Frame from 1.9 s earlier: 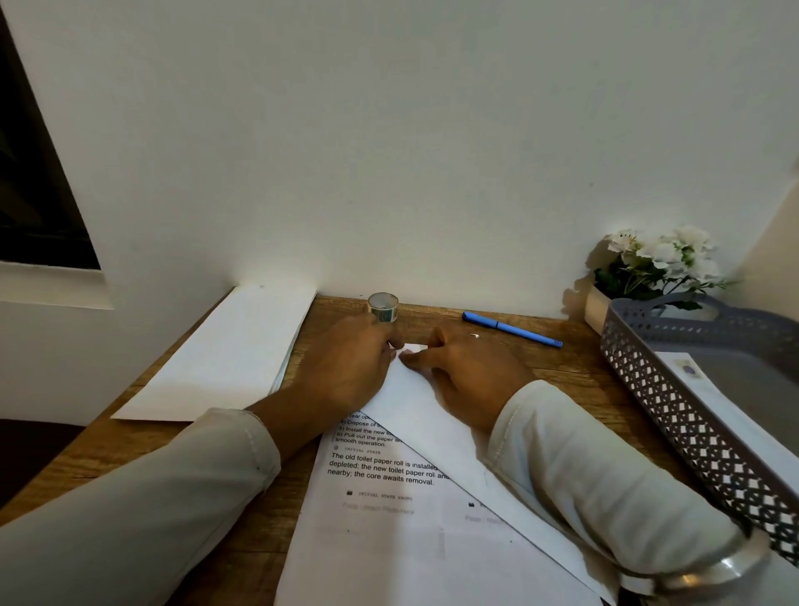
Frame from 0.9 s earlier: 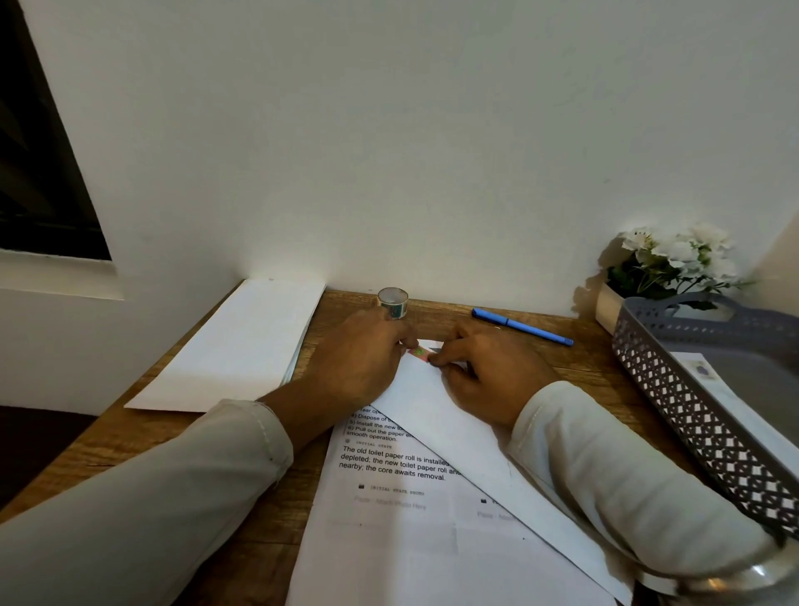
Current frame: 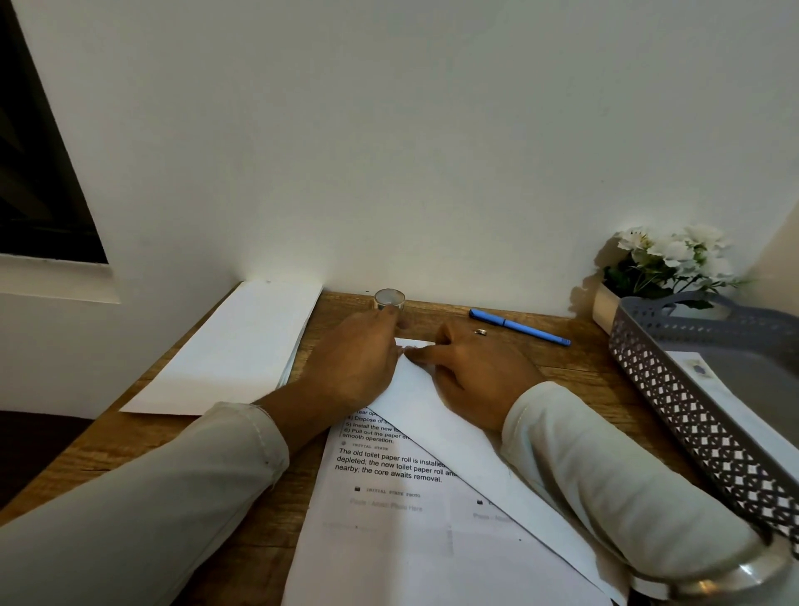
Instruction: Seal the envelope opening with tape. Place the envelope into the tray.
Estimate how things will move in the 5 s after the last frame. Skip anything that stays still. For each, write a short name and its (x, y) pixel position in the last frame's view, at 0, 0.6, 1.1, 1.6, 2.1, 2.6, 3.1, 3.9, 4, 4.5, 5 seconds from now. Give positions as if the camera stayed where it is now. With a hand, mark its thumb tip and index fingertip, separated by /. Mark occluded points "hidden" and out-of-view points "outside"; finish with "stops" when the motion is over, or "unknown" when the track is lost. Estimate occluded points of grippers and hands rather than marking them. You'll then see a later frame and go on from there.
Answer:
white envelope with red stamp: (467, 444) (468, 443) (466, 445) (468, 445) (465, 447) (463, 428) (460, 392) (592, 343) (637, 340) (794, 393) (763, 438)
left hand: (403, 340)/(406, 318) (399, 339)/(408, 325) (400, 337)/(404, 310) (401, 338)/(407, 308) (421, 353)/(403, 337) (406, 328)/(400, 330) (379, 307)/(376, 316) (524, 353)/(512, 329) (557, 381)/(543, 351) (612, 444)/(601, 410) (615, 445)/(601, 412)
right hand: (428, 357)/(400, 344) (425, 353)/(407, 343) (429, 361)/(399, 344) (429, 357)/(404, 342) (448, 366)/(416, 360) (435, 363)/(437, 341) (473, 341)/(475, 335) (639, 315)/(617, 296) (696, 309)/(668, 289) outside (792, 448)/(759, 420)

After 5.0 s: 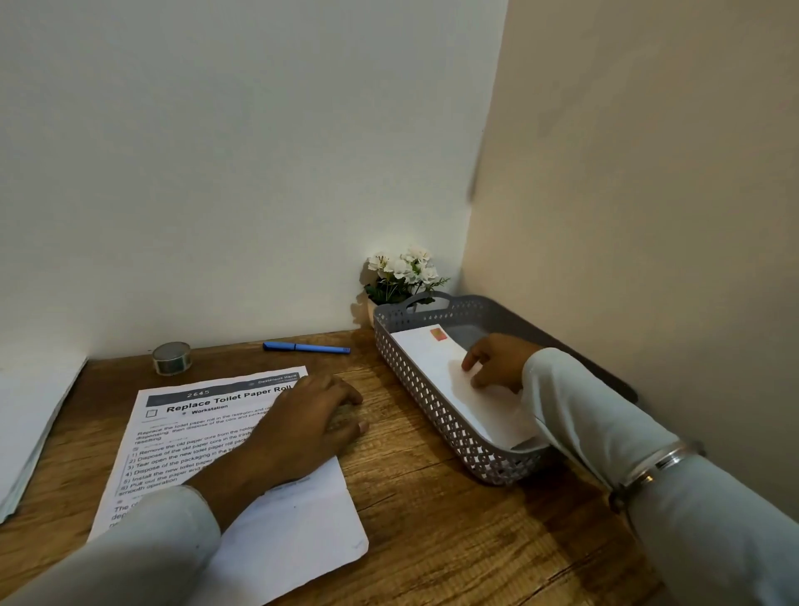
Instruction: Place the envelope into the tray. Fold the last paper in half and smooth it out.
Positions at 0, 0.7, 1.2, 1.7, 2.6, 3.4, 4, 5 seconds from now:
white envelope with red stamp: (459, 381) (446, 372) stops
printed paper sheet: (222, 455) (222, 455) (221, 474) (226, 472) (210, 462) (223, 470) (229, 475) (217, 479)
left hand: (369, 419)/(365, 398) (310, 354)/(309, 340) (200, 446)/(199, 409) (194, 446)/(196, 397) (174, 419)/(109, 334) (198, 426)/(202, 417) (199, 443)/(177, 399) (195, 433)/(177, 389)
right hand: (475, 382)/(462, 370) (359, 325)/(356, 309) (237, 416)/(246, 382) (256, 404)/(279, 362) (283, 386)/(288, 329) (238, 402)/(261, 389) (245, 412)/(264, 371) (222, 416)/(232, 406)

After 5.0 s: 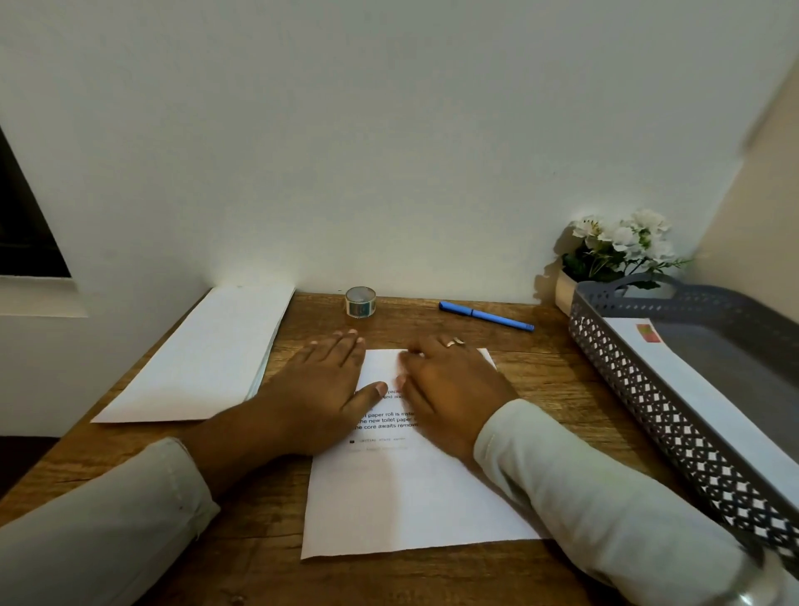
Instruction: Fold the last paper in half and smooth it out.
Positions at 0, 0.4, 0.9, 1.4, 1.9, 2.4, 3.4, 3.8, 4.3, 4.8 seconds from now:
printed paper sheet: (406, 435) (409, 434) (421, 434) (410, 432) (410, 442) (402, 395) (404, 390) (403, 388) (401, 404) (399, 392)
left hand: (383, 381)/(367, 332) (383, 381)/(368, 333) (436, 395)/(435, 348) (373, 387)/(364, 346) (371, 397)/(363, 356) (357, 346)/(363, 323) (391, 385)/(387, 338) (364, 373)/(355, 336) (363, 393)/(357, 353) (356, 341)/(360, 318)
right hand: (409, 370)/(413, 361) (418, 365)/(422, 363) (460, 355)/(461, 353) (432, 375)/(444, 341) (424, 388)/(434, 339) (460, 342)/(452, 331) (418, 368)/(415, 334) (430, 365)/(456, 348) (424, 379)/(439, 341) (429, 368)/(441, 318)

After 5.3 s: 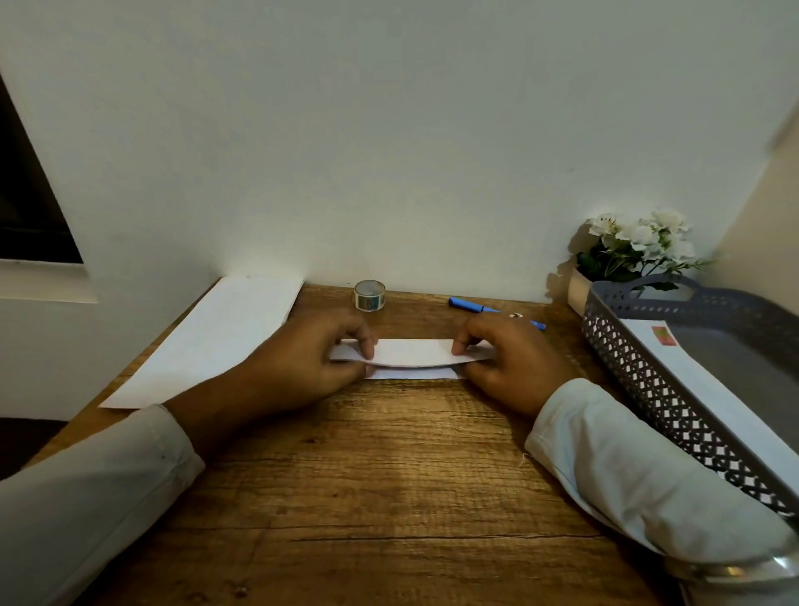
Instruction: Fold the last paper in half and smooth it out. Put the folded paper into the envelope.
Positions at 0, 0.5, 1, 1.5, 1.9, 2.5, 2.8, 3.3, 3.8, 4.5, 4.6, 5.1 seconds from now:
printed paper sheet: (413, 356) (404, 356) (402, 352) (398, 351) (415, 354) (414, 355) (398, 356) (407, 355) (396, 359) (434, 372) (439, 377) (432, 398)
left hand: (376, 368)/(374, 357) (412, 408)/(402, 337) (416, 407)/(401, 338) (417, 409)/(400, 340) (424, 412)/(400, 341) (411, 400)/(381, 332) (410, 407)/(374, 332) (392, 368)/(380, 326) (388, 379)/(382, 334) (376, 321)/(378, 312) (381, 317)/(379, 318) (398, 319)/(395, 307)
right hand: (460, 365)/(455, 354) (413, 366)/(412, 320) (402, 357)/(414, 329) (392, 365)/(403, 331) (453, 354)/(464, 321) (452, 353)/(463, 319) (408, 370)/(407, 328) (441, 356)/(451, 321) (409, 367)/(417, 323) (427, 341)/(431, 339) (426, 341)/(426, 341) (411, 362)/(414, 369)

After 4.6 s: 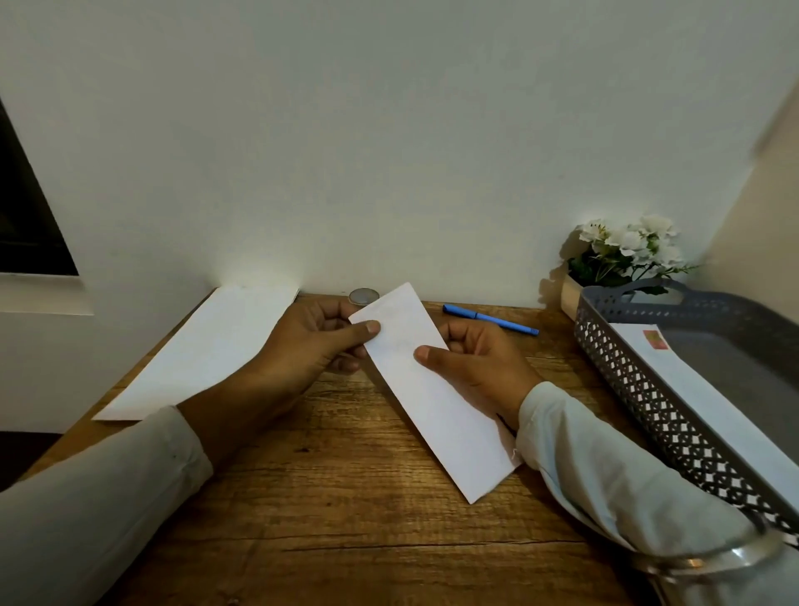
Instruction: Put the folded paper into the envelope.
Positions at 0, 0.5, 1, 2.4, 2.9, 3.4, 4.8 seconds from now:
printed paper sheet: (432, 385) (426, 407) (425, 397) (392, 400) (396, 393) (408, 388) (407, 391)
plain white envelope: (212, 345) (212, 345) (212, 345) (212, 345) (230, 330) (228, 329) (237, 329)
left hand: (374, 326)/(372, 327) (391, 328)/(387, 316) (376, 334)/(380, 325) (211, 418)/(226, 389) (250, 341)/(272, 351) (283, 377)/(298, 346) (286, 377)/(312, 329)
right hand: (419, 350)/(419, 350) (405, 370)/(407, 378) (411, 358)/(408, 366) (391, 365)/(387, 360) (398, 361)/(391, 353) (411, 359)/(404, 351) (410, 361)/(401, 354)

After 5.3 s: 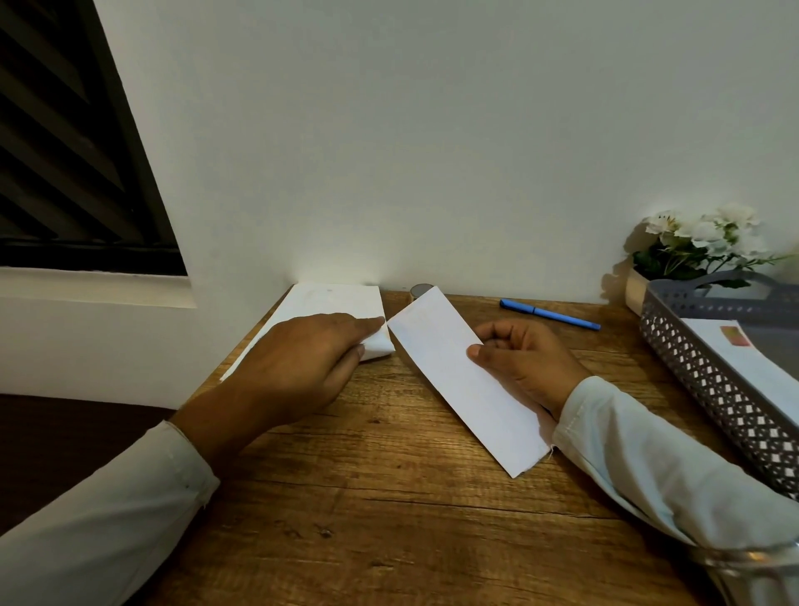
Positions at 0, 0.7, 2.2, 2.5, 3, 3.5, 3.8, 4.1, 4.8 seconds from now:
printed paper sheet: (467, 376) (488, 365) (507, 360) (500, 369) (496, 380) (474, 374) (454, 369) (473, 378) (466, 364)
plain white envelope: (325, 312) (354, 323) (335, 323) (335, 323) (343, 323) (352, 323) (342, 323) (370, 329) (382, 326)
left hand: (365, 344)/(384, 312) (412, 362)/(415, 346) (428, 337)/(430, 300) (427, 347)/(432, 302) (423, 352)/(442, 315) (423, 348)/(449, 310) (421, 350)/(439, 318) (455, 361)/(472, 326) (460, 362)/(477, 325)
right hand: (471, 347)/(462, 341) (492, 335)/(487, 324) (509, 342)/(500, 323) (501, 344)/(490, 328) (488, 355)/(476, 339) (486, 363)/(478, 346) (489, 365)/(482, 345) (471, 350)/(474, 336) (465, 346)/(473, 331)

